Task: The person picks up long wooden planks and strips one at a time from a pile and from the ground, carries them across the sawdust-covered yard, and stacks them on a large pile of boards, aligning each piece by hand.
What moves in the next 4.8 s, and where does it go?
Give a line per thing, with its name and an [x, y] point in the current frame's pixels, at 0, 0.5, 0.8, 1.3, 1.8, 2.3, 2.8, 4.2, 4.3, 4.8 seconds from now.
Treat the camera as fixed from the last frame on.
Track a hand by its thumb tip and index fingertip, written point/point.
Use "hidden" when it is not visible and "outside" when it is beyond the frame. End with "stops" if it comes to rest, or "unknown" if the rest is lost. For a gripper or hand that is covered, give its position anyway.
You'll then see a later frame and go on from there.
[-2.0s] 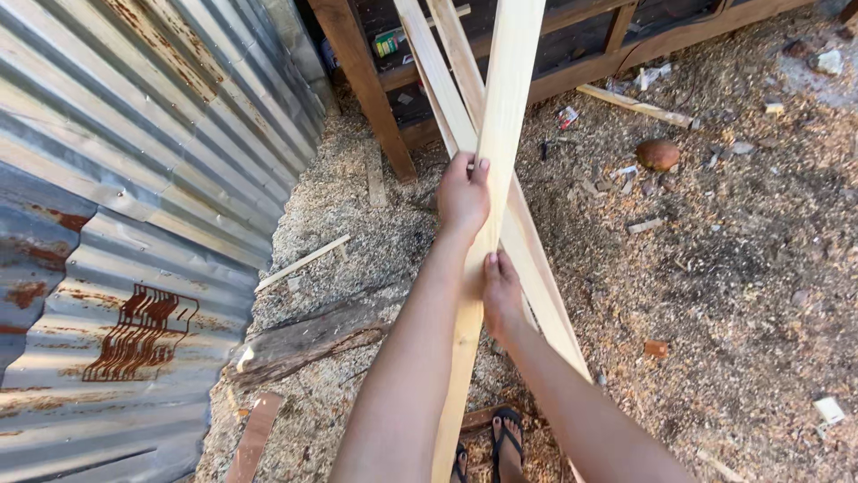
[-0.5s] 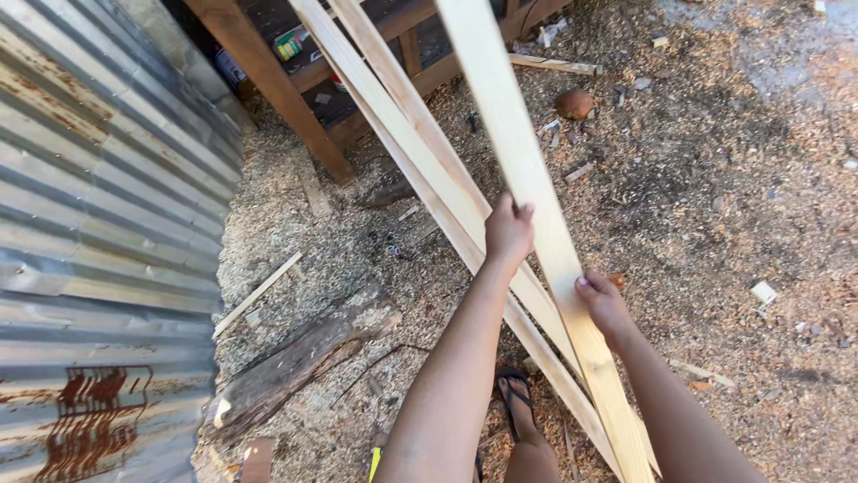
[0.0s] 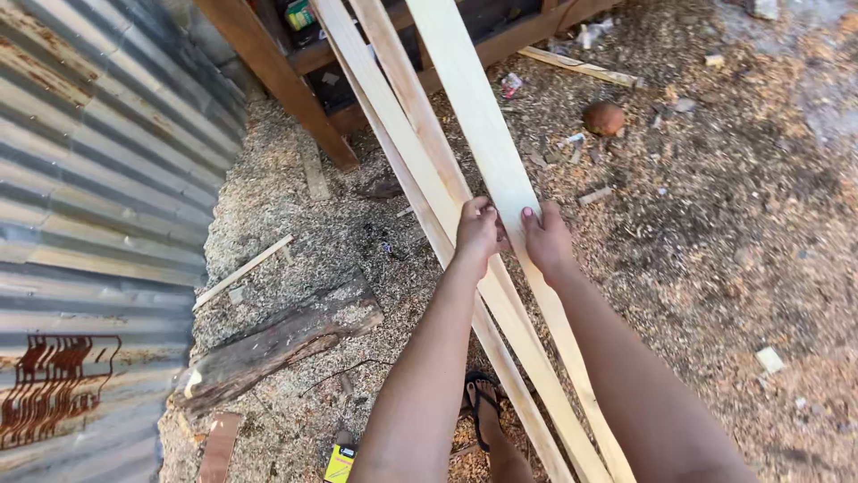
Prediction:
long pale wooden plank: [509, 195] [452, 165] [416, 169] [361, 159] hidden hidden hidden hidden hidden hidden
left hand: [493, 207]/[494, 199] [419, 207]/[402, 191] [397, 217]/[381, 207] [262, 317]/[224, 296] outside outside outside outside outside outside
right hand: [524, 210]/[532, 213] [483, 181]/[483, 188] [439, 180]/[446, 165] [265, 275]/[249, 243] outside outside outside outside outside outside

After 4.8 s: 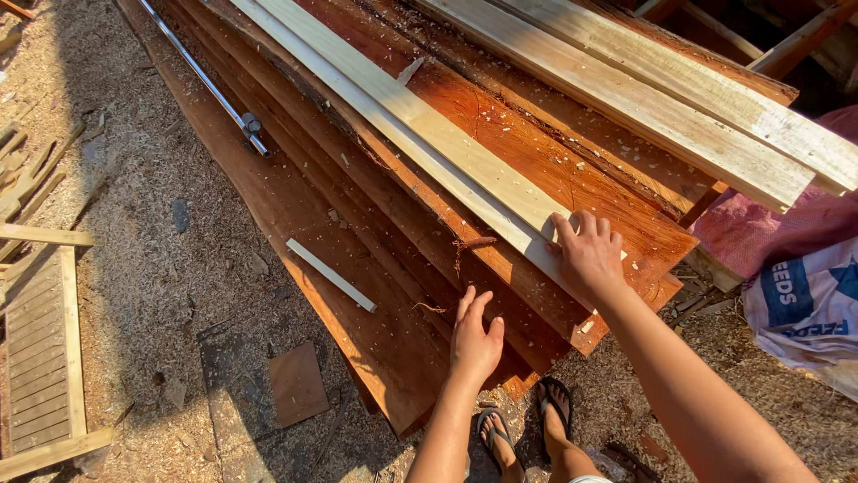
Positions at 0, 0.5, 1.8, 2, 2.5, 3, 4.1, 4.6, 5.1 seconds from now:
thin pale yellow plank: [422, 121] [365, 104] [391, 92] stops
light tan wooden plank: [617, 97] [617, 97] [617, 97] outside outside [399, 75] [438, 159] stops
long streaked pale plank: [684, 78] [684, 78] [684, 78] [684, 78] [684, 78] [684, 78] [684, 78] outside [452, 44]
left hand: [499, 320]/[489, 293] [531, 247]/[519, 212] [574, 174]/[547, 172] [545, 134]/[534, 158] [469, 106]/[480, 130] [452, 222]/[435, 184] [578, 80]/[538, 66] [531, 91]/[539, 94] [465, 123]/[474, 137]
right hand: [551, 242]/[553, 214] [575, 275]/[572, 235] [608, 182]/[608, 118] [605, 190]/[592, 125] [521, 175]/[516, 107] [484, 202]/[471, 191] [574, 108]/[581, 78] [548, 95]/[562, 70] [477, 143]/[492, 111]

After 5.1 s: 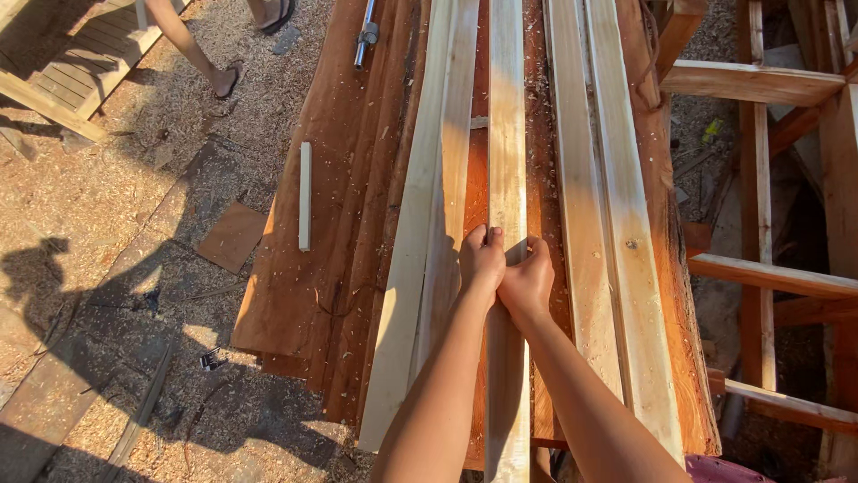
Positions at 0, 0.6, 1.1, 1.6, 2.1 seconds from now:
thin pale yellow plank: [422, 188] [398, 192] [363, 174] [307, 169] [184, 209]
long streaked pale plank: [507, 188] [457, 199] [471, 181] [461, 157] [461, 157]
left hand: [500, 228]/[498, 244] [435, 305]/[413, 284] [383, 279]/[378, 283] [289, 309]/[300, 324] [196, 327]/[210, 350]
right hand: [485, 254]/[527, 242] [448, 286]/[482, 246] [454, 265]/[472, 240] [353, 247]/[361, 249] [255, 271]/[270, 276]

